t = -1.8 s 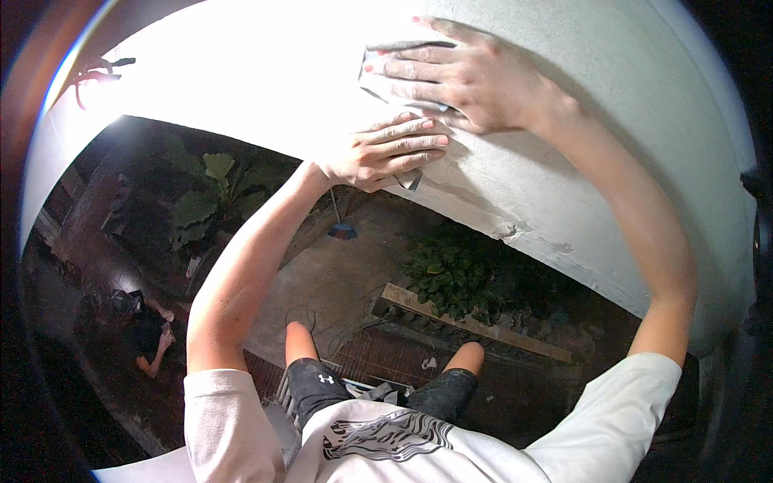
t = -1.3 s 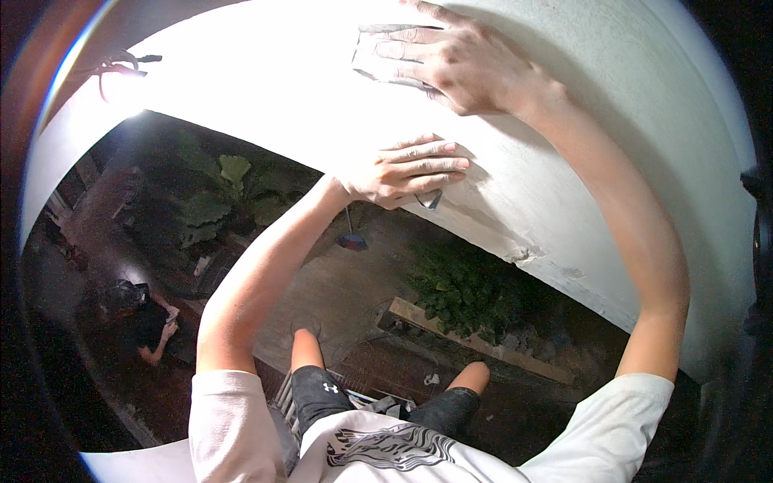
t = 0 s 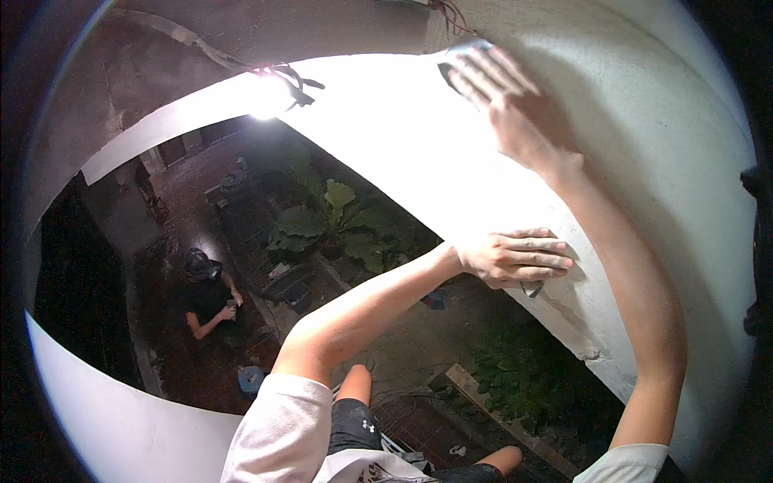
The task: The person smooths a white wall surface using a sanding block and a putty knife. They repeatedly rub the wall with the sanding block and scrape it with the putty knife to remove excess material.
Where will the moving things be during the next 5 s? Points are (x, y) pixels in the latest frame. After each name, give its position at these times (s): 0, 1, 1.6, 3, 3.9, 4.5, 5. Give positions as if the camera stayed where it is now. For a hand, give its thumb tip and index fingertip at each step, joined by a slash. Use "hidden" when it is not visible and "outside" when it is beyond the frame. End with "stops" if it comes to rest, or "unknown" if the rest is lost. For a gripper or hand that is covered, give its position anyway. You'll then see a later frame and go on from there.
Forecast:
folded grey sandpaper pad: (471, 70) (517, 145) (603, 238) (606, 376) (559, 308) (594, 268) (599, 214)
rolled grey sandpaper piece: (530, 287) (528, 285) (524, 282) (514, 265) (517, 270) (524, 274) (527, 272)
left hand: (531, 283)/(561, 270) (527, 272)/(556, 266) (525, 270)/(553, 263) (519, 247)/(547, 239) (520, 253)/(548, 243) stops
right hand: (494, 101)/(466, 78) (544, 158)/(513, 127) (617, 257)/(604, 220) (582, 381)/(595, 364) (541, 340)/(542, 313) (595, 291)/(588, 266) (585, 235)/(581, 197)

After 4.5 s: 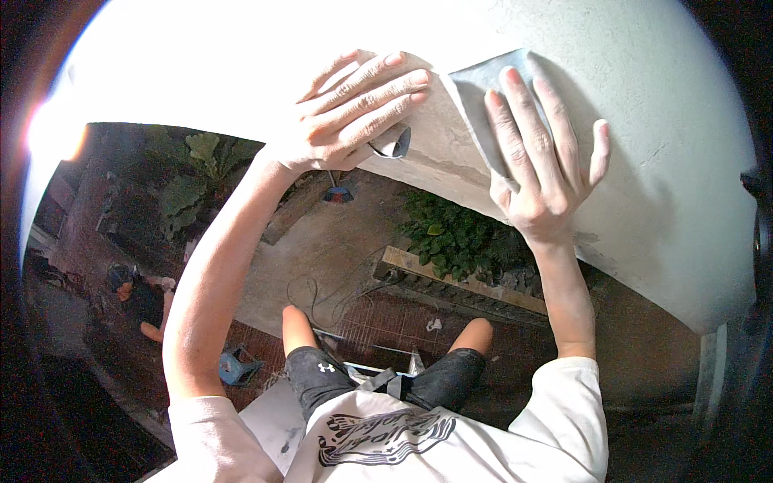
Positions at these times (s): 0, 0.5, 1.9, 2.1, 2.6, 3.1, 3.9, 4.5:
folded grey sandpaper pad: (498, 106) (483, 28) (498, 60) (479, 67) (613, 25) (583, 63) (541, 114) (616, 152)
right hand: (510, 138)/(487, 106) (469, 62)/(444, 11) (508, 88)/(474, 36) (484, 95)/(459, 50) (537, 30)/outside outside (517, 132)/(523, 78) unknown

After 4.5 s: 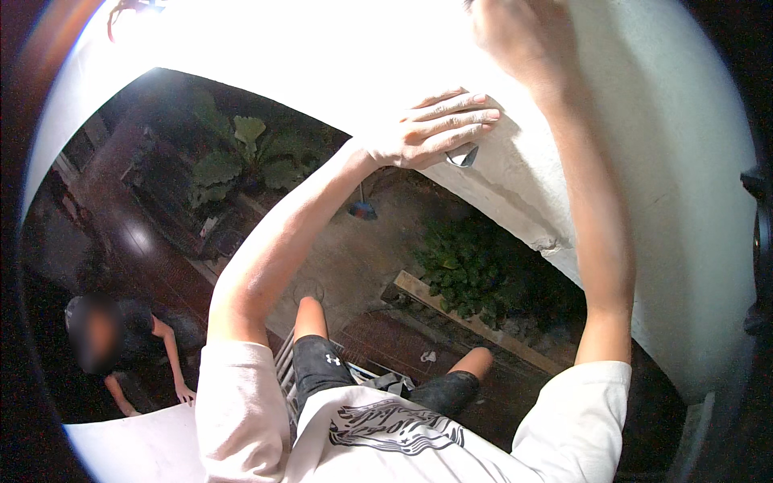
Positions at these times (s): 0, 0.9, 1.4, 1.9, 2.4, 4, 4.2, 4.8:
folded grey sandpaper pad: (627, 203) (677, 251) (701, 201) (529, 3) hidden (254, 61) (259, 60) (270, 69)
rolled grey sandpaper piece: (461, 155) (443, 153) (443, 153) (462, 160) (470, 160) (494, 145) (491, 149) (496, 135)
left hand: (460, 143)/(492, 124) (449, 138)/(474, 118) (442, 132)/(471, 117) (461, 145)/(485, 128) (462, 157)/(480, 132) (484, 148)/(515, 108) (482, 150)/(510, 110) (480, 145)/(511, 103)
right hand: outside (644, 249)/(677, 236) (658, 196)/(699, 180) (511, 20)/outside outside (217, 44)/(213, 35) (224, 43)/(221, 35) (247, 36)/(249, 28)

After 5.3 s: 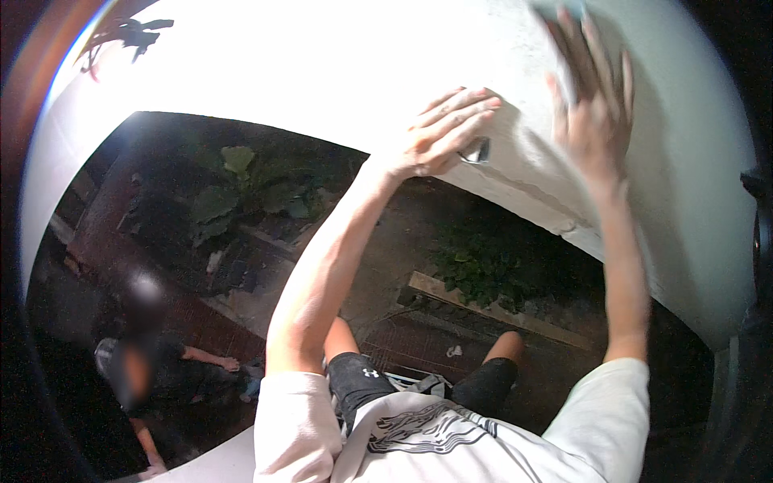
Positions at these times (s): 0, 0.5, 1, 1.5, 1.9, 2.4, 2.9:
folded grey sandpaper pad: (570, 48) (555, 202) (591, 145) (512, 22) (370, 66) (288, 85) (303, 81)
rolled grey sandpaper piece: (475, 151) (460, 144) (451, 142) (466, 148) (479, 146) (476, 152) (478, 144)
left hand: (473, 138)/(494, 109) (461, 128)/(484, 101) (459, 128)/(477, 100) (469, 133)/(486, 106) (467, 132)/(485, 112) (453, 139)/(472, 129) (453, 130)/(474, 116)
right hand: (544, 95)/(534, 60) (557, 214)/(562, 187) (569, 168)/(575, 133) (494, 19)/outside (398, 79)/(373, 53) (263, 84)/(241, 62) (322, 65)/(317, 50)

